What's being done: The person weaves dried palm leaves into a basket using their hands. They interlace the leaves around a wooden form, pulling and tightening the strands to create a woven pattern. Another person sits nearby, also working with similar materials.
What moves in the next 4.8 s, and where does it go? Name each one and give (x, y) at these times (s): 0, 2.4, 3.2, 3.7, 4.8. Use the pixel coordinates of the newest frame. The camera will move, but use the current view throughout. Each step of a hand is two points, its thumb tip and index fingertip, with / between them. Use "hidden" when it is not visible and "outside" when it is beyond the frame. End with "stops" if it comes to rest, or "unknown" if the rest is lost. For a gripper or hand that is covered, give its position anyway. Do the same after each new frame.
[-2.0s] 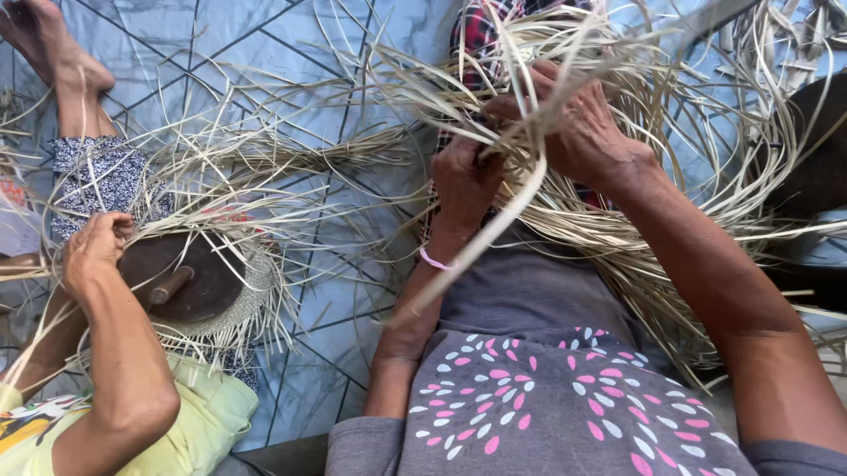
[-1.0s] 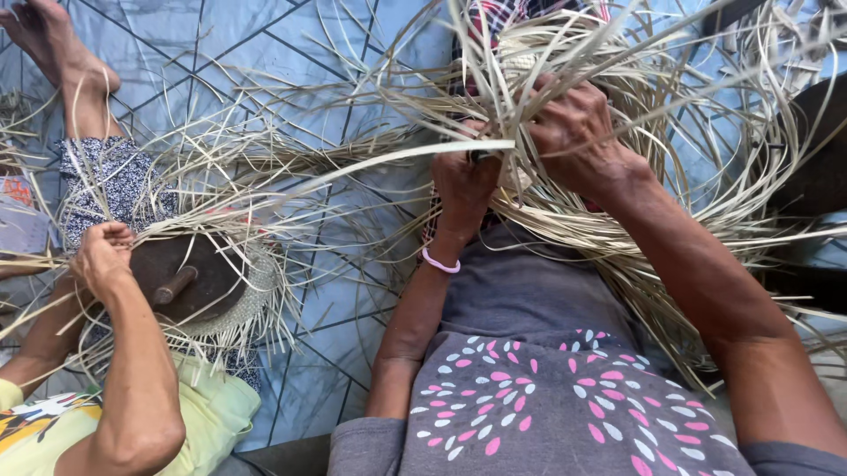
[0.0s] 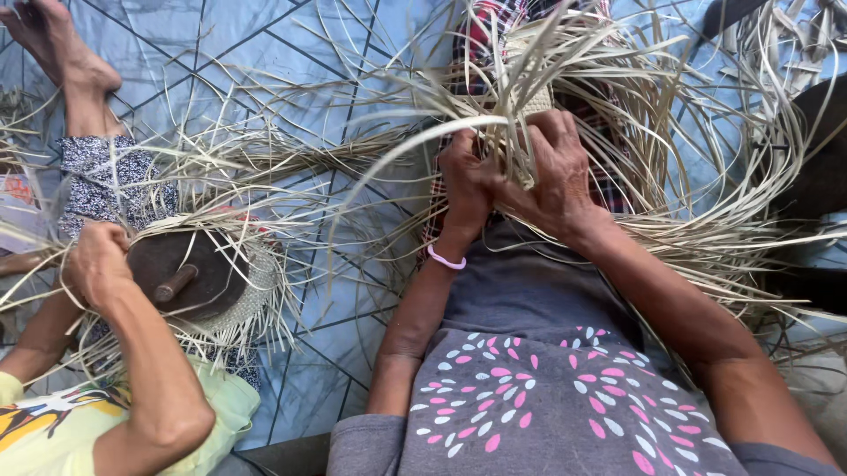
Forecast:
partly woven palm-leaf basket: (532, 103) (524, 104) (509, 106) (515, 100) (526, 103)
left hand: (494, 143)/(488, 137) (413, 136)/(412, 130) (455, 145)/(462, 145) (473, 141)/(479, 136) (480, 140)/(480, 138)
right hand: (485, 173)/(512, 145) (807, 150)/(804, 185) (505, 115)/(512, 117) (456, 172)/(500, 70) (503, 194)/(532, 94)

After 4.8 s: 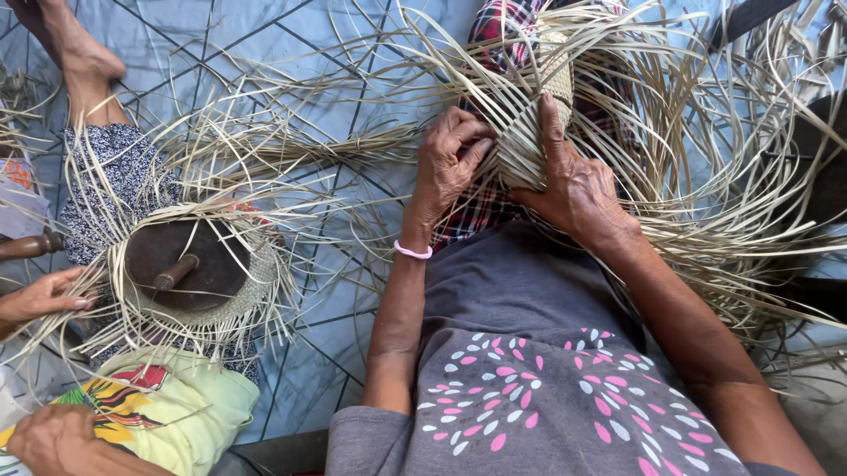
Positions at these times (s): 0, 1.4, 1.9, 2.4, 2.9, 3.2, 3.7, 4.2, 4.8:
left hand: (493, 138)/(493, 137) (500, 142)/(496, 146) (494, 151)/(497, 145) (493, 142)/(484, 153) (496, 144)/(491, 140) (508, 154)/(502, 158) (497, 160)/(501, 158) stops
right hand: (513, 193)/(547, 95) (505, 160)/(493, 143) (514, 133)/(513, 142) (514, 128)/(516, 141) (511, 131)/(511, 137) (498, 156)/(503, 148) (515, 131)/(515, 143) (519, 131)/(518, 142) (498, 166)/(506, 149)

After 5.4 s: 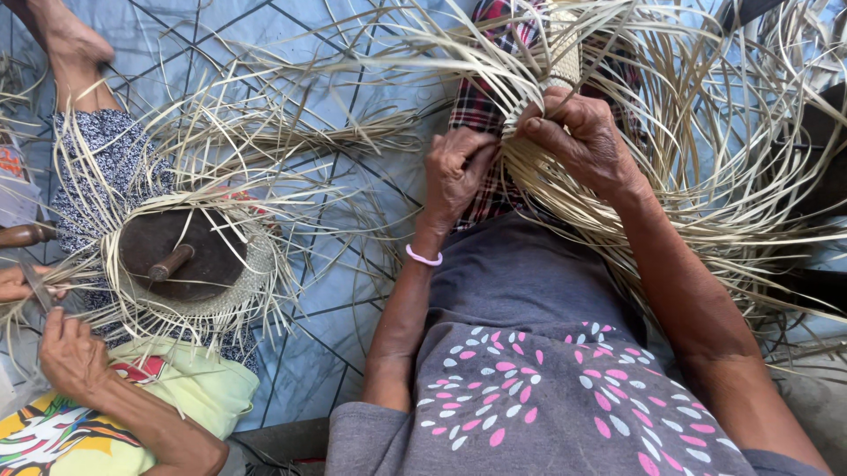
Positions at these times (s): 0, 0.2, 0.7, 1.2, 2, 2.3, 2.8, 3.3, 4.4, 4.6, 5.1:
partly woven palm-leaf basket: (553, 77) (554, 73) (554, 74) (554, 74) (556, 73) (556, 73) (555, 75) (553, 79) (552, 78) (545, 85) (521, 88)
left hand: (497, 144)/(500, 142) (500, 140)/(488, 143) (499, 140)/(493, 139) (493, 150)/(490, 135) (497, 143)/(494, 144) (503, 144)/(503, 144) (501, 154)/(501, 152) (498, 144)/(496, 144) (489, 148)/(494, 137) (489, 130)/(501, 122) (476, 134)/(467, 119)
right hand: (522, 120)/(516, 130) (526, 119)/(521, 128) (518, 123)/(513, 130) (515, 128)/(515, 131) (522, 119)/(527, 129) (520, 119)/(515, 122) (515, 126)/(508, 128) (516, 167)/(501, 154) (520, 146)/(516, 152) (509, 163)/(505, 163) (752, 128)/(787, 125)

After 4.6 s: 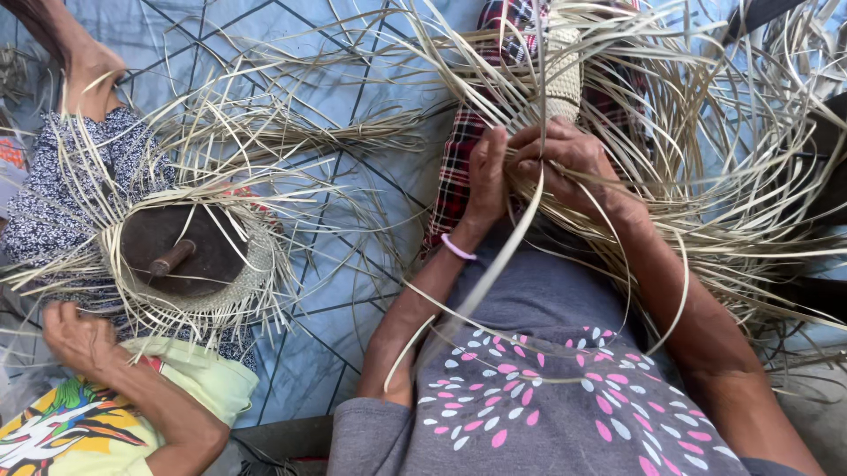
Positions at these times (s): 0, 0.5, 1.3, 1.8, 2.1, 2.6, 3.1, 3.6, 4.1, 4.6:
partly woven palm-leaf basket: (553, 90) (528, 93) (550, 104) (540, 107) (514, 102) (534, 105) (539, 99) (544, 101) stops
left hand: (495, 133)/(507, 126) (482, 137)/(473, 122) (509, 136)/(517, 162) (512, 126)/(503, 116) (470, 121)/(464, 112) (516, 145)/(501, 124) (519, 149)/(509, 137) (517, 146)/(507, 129) (519, 158)/(510, 142) (530, 144)/(525, 140)
right hand: (516, 167)/(512, 167) (758, 138)/(793, 136) (530, 230)/(569, 148) (565, 207)/(567, 190) (684, 260)/(703, 225) (577, 213)/(564, 188) (514, 140)/(517, 136) (520, 170)/(515, 162) (502, 204)/(494, 188) (542, 110)/(547, 111)

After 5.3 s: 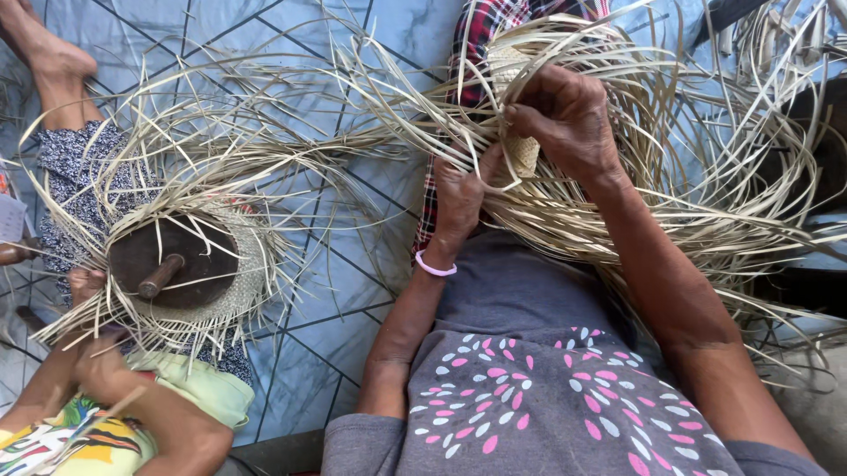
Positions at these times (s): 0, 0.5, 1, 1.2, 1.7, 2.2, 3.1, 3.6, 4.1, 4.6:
left hand: (505, 145)/(498, 131) (495, 177)/(490, 135) (477, 163)/(480, 143) (482, 155)/(480, 134) (490, 150)/(478, 126) (491, 154)/(482, 140) (493, 147)/(478, 131) (492, 161)/(486, 141) (472, 176)/(494, 157) (493, 144)/(477, 130)
right hand: (504, 107)/(508, 106) (497, 148)/(496, 149) (505, 178)/(483, 172) (519, 134)/(503, 126) (514, 115)/(504, 121) (531, 40)/(529, 59) (514, 148)/(528, 157) (495, 143)/(498, 137) (504, 131)/(508, 139) (511, 136)/(510, 138)

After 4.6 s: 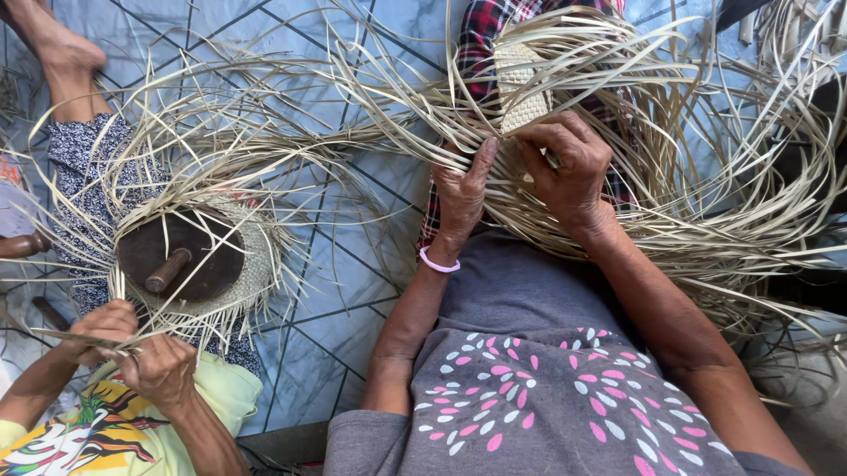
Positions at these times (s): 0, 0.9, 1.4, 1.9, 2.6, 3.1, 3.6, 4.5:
partly woven palm-leaf basket: (524, 99) (528, 97) (532, 97) (530, 97) (531, 96) (537, 92) (537, 88) (544, 81)
left hand: (498, 141)/(481, 126) (502, 141)/(494, 121) (520, 149)/(501, 124) (511, 139)/(497, 125) (494, 145)/(490, 140) (498, 127)/(486, 121) (506, 124)/(500, 126) (520, 120)/(507, 135)
right hand: (516, 133)/(516, 135) (512, 134)/(513, 128) (543, 112)/(538, 114) (542, 115)/(539, 117) (540, 115)/(537, 117) (539, 115)/(536, 115) (532, 124)/(529, 121) (520, 111)/(522, 118)

